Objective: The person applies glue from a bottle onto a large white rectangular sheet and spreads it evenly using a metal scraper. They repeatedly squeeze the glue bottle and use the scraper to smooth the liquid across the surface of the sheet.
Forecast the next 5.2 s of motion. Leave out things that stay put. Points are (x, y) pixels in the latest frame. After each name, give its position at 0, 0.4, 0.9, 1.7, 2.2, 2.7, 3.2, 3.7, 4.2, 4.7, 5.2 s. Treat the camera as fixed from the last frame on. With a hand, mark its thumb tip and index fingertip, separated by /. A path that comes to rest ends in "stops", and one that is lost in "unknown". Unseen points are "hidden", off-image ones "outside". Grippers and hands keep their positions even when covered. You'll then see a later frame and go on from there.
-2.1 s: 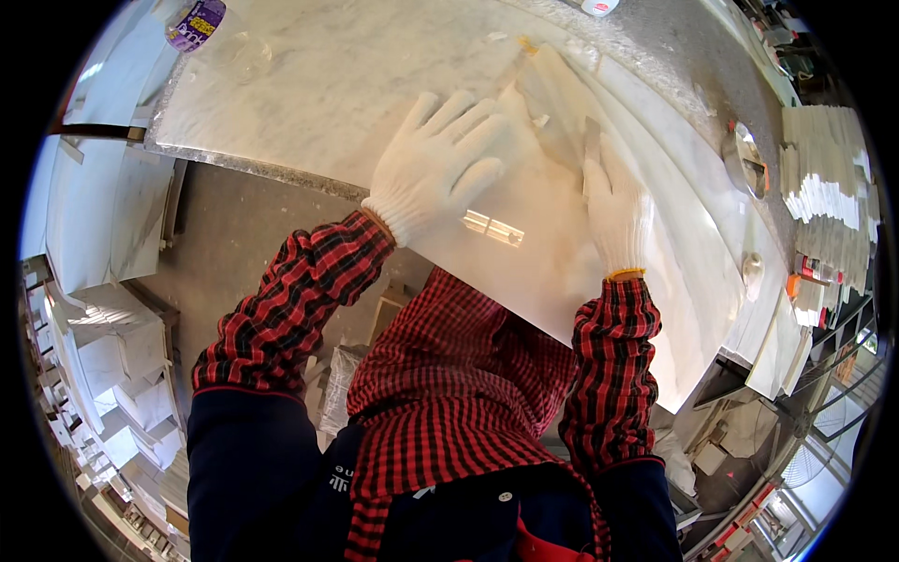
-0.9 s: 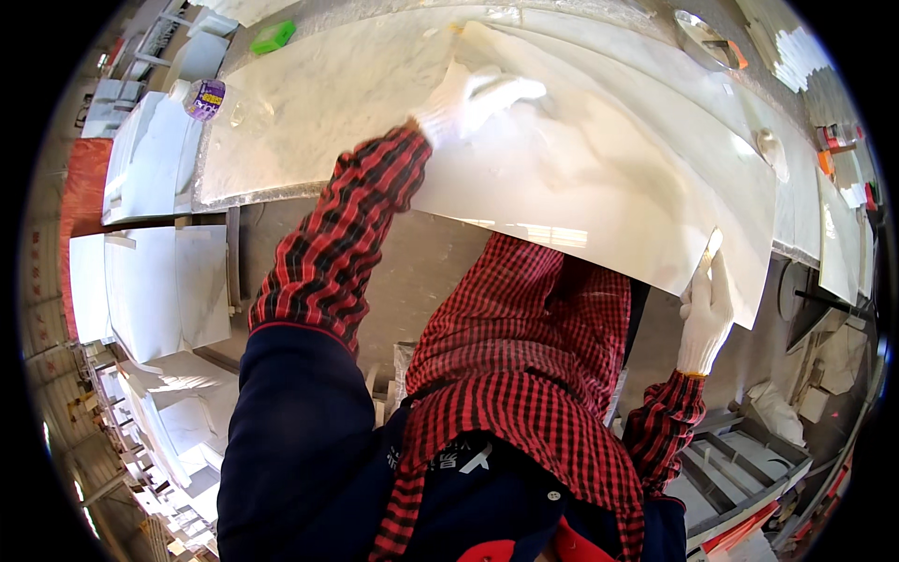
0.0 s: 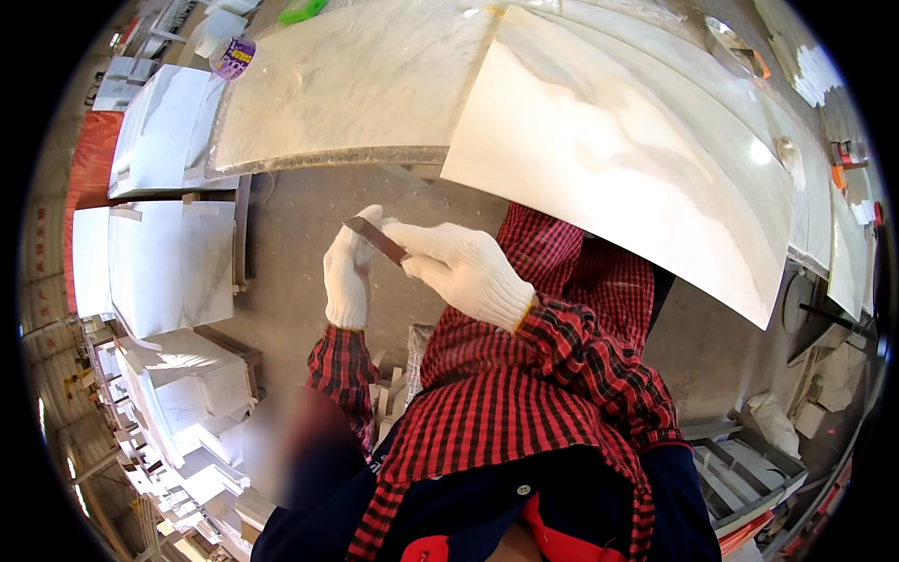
flat metal scraper blade: (377, 239) (437, 235) (567, 155) (531, 139) (493, 136) (661, 151) (661, 133) (597, 80) (571, 80) (568, 61) (552, 52)
left hand: (344, 228)/(371, 213) (429, 238)/(438, 231) (447, 215)/(456, 222) (468, 185)/(478, 205) (459, 212)/(458, 223) (468, 131)/(479, 100) (496, 87)/(505, 48) (488, 101)/(488, 64) (494, 103)/(491, 63) stops
right hand: (417, 262)/(397, 226) (451, 263)/(446, 232) (575, 184)/(583, 155) (539, 167)/(544, 136) (519, 164)/(517, 128) (655, 183)/(670, 157) (666, 162)/(673, 140) (607, 103)/(609, 87) (591, 103)/(584, 86) (589, 76)/(582, 61) (574, 73)/(569, 61)

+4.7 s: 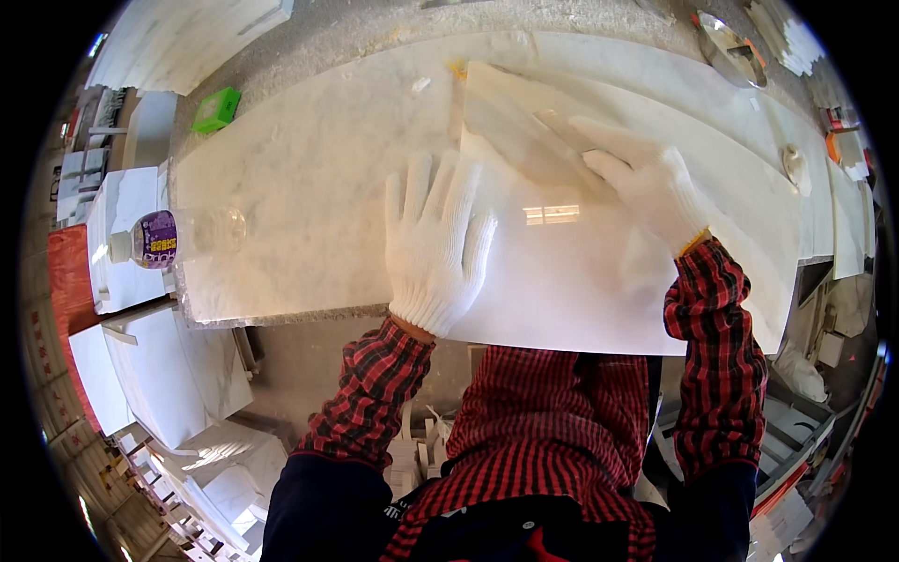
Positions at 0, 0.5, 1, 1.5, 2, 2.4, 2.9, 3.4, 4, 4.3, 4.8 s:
flat metal scraper blade: (563, 132) (540, 118) (539, 169) (503, 369) (580, 336) (772, 288) (771, 253) (618, 311) (574, 349) (563, 362) (538, 382)
white rectangular marble sheet: (604, 202) (604, 202) (604, 202) (604, 202) (637, 213) (636, 211) (633, 221) (647, 238) stops
left hand: (485, 219)/(470, 163) (486, 221)/(470, 166) (479, 216)/(460, 164) (444, 299)/(436, 258) (460, 320)/(453, 285) (477, 337)/(443, 294) (494, 365)/(459, 324) (406, 383)/(411, 349) (381, 370)/(427, 383) (430, 358)/(401, 327) (477, 348)/(447, 296)
right hand: (594, 154)/(580, 126) (573, 150)/(563, 125) (580, 201)/(561, 165) (525, 400)/(521, 358) (596, 365)/(608, 323) (751, 307)/(770, 295) (758, 279)/(773, 262) (617, 359)/(629, 319) (581, 382)/(594, 336) (575, 390)/(576, 368) (572, 392)/(572, 383)

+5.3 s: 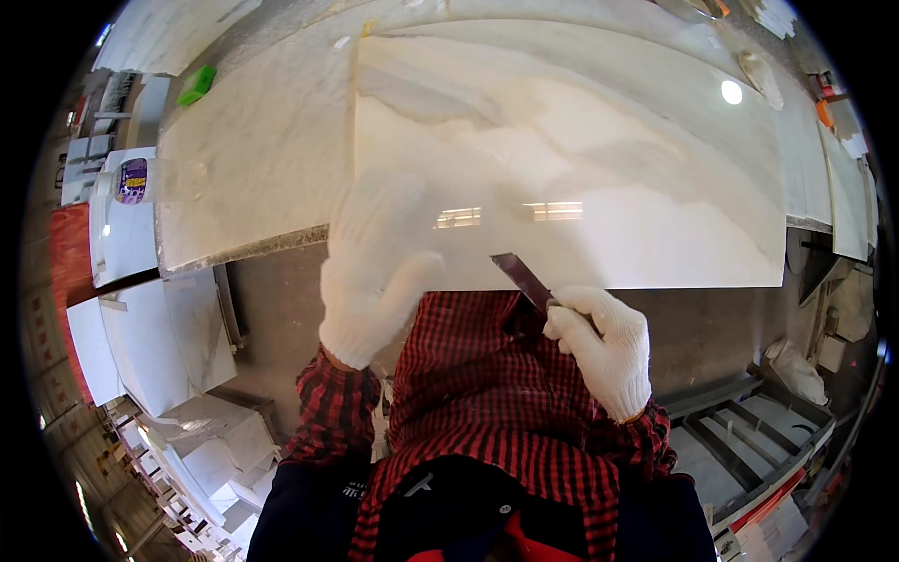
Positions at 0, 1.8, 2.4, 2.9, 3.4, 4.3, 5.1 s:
flat metal scraper blade: (524, 281) (578, 138) (519, 188) (429, 330) (389, 324) (407, 154) (517, 7)
left hand: (425, 256)/(411, 194) (392, 238)/(389, 206) (393, 248)/(380, 222) (396, 322)/(408, 314) (341, 318)/(371, 316) (317, 285)/(350, 269) (307, 279)/(339, 257)
right hand: (557, 313)/(554, 300) (622, 150)/(618, 141) (564, 213)/(557, 199) (456, 347)/(455, 329) (432, 327)/(426, 314) (446, 153)/(429, 139) (537, 17)/(511, 17)

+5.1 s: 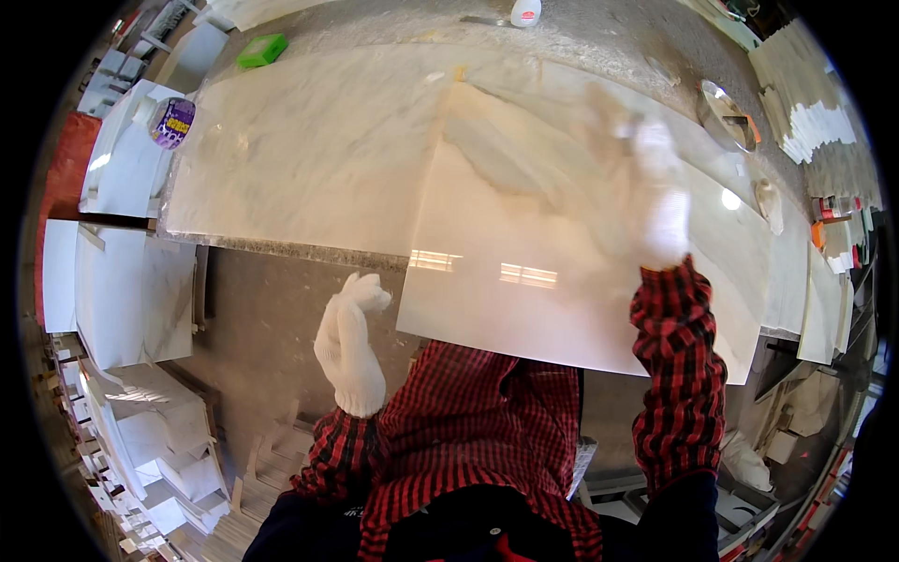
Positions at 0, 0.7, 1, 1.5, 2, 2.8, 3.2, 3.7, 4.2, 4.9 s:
flat metal scraper blade: (618, 124) (560, 76) (586, 43) (543, 62) (336, 155) (621, 204) (610, 198) (589, 186) (578, 162) (592, 186)
left hand: (344, 307)/(376, 293) (449, 286)/(452, 277) (454, 286)/(455, 274) (451, 284)/(454, 270) (454, 291)/(453, 275) (455, 258)/(442, 206) (451, 266)/(444, 214) stops
right hand: (631, 139)/(609, 129) (576, 112)/(563, 117) (598, 78)/(572, 86) (553, 78)/(526, 86) (385, 204)/(370, 168) (643, 221)/(640, 199) (638, 224)/(627, 187) (626, 210)/(611, 180) (616, 181)/(602, 154) (626, 204)/(610, 174)

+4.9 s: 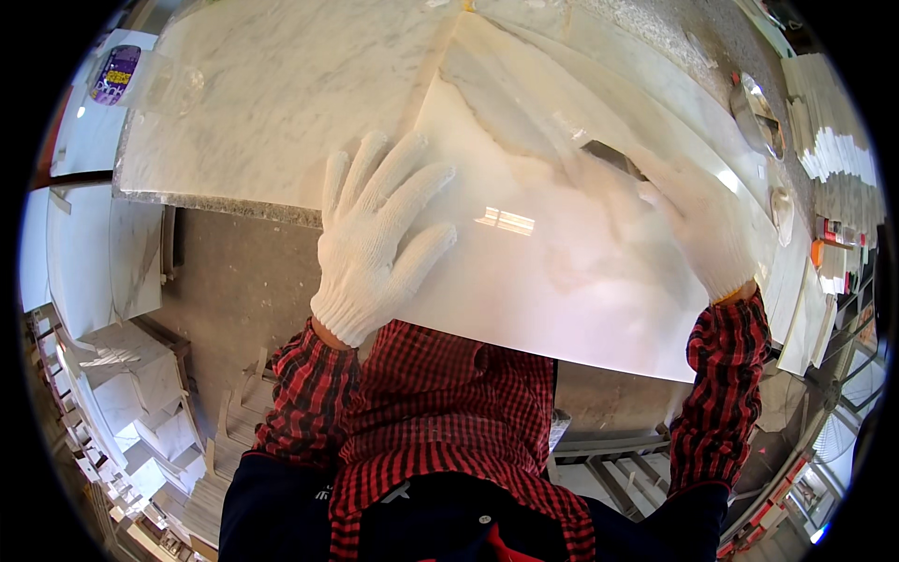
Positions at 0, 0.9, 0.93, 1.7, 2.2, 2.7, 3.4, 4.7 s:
flat metal scraper blade: (614, 159) (659, 158) (675, 158) (748, 115) (765, 120) (691, 111) (562, 115) (793, 146)
left hand: (436, 235)/(436, 172) (429, 224)/(436, 180) (424, 223)/(435, 181) (377, 223)/(396, 194) (394, 221)/(412, 195) (419, 220)/(427, 196) (420, 219)/(426, 197) (424, 217)/(432, 193)
right hand: (650, 188)/(637, 150) (687, 190)/(676, 153) (701, 189)/(693, 152) (768, 139)/(759, 122) (773, 141)/(770, 129) (711, 145)/(712, 122) (583, 146)/(587, 114) (793, 156)/(792, 136)

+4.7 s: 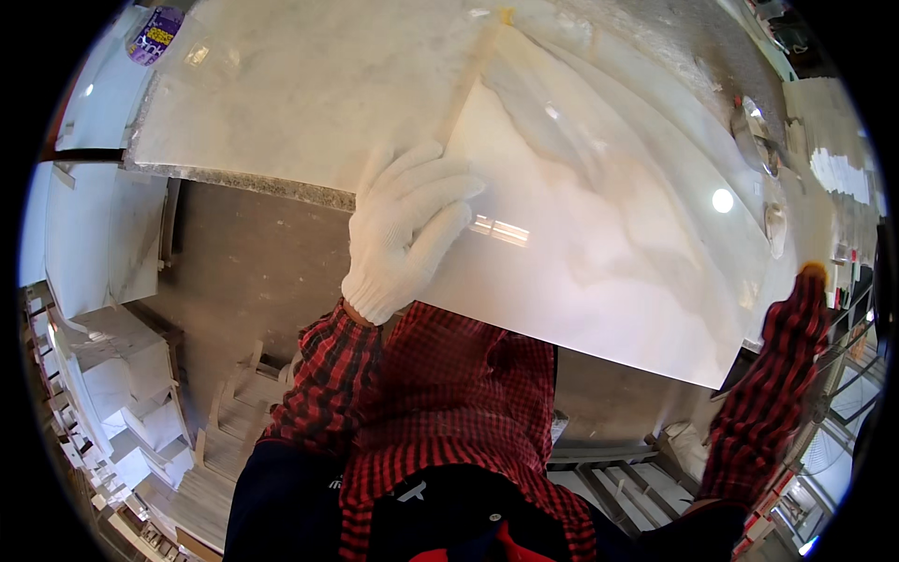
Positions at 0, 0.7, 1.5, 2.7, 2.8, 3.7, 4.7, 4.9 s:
flat metal scraper blade: (787, 163) (571, 121) (695, 147) stops
white glue bottle with red label: hidden hidden hidden (487, 37) (465, 106) (498, 143) stops
left hand: (458, 209)/(467, 187) (455, 209)/(461, 188) (411, 82)/(421, 39) (483, 32)/(477, 40) (470, 103)/(459, 102) (516, 137)/(485, 144) (513, 128)/(483, 136) (510, 124)/(481, 132)
right hand: (785, 172)/(786, 154) (597, 153)/(596, 124) (705, 179)/(707, 162) (696, 171)/(696, 154) stops

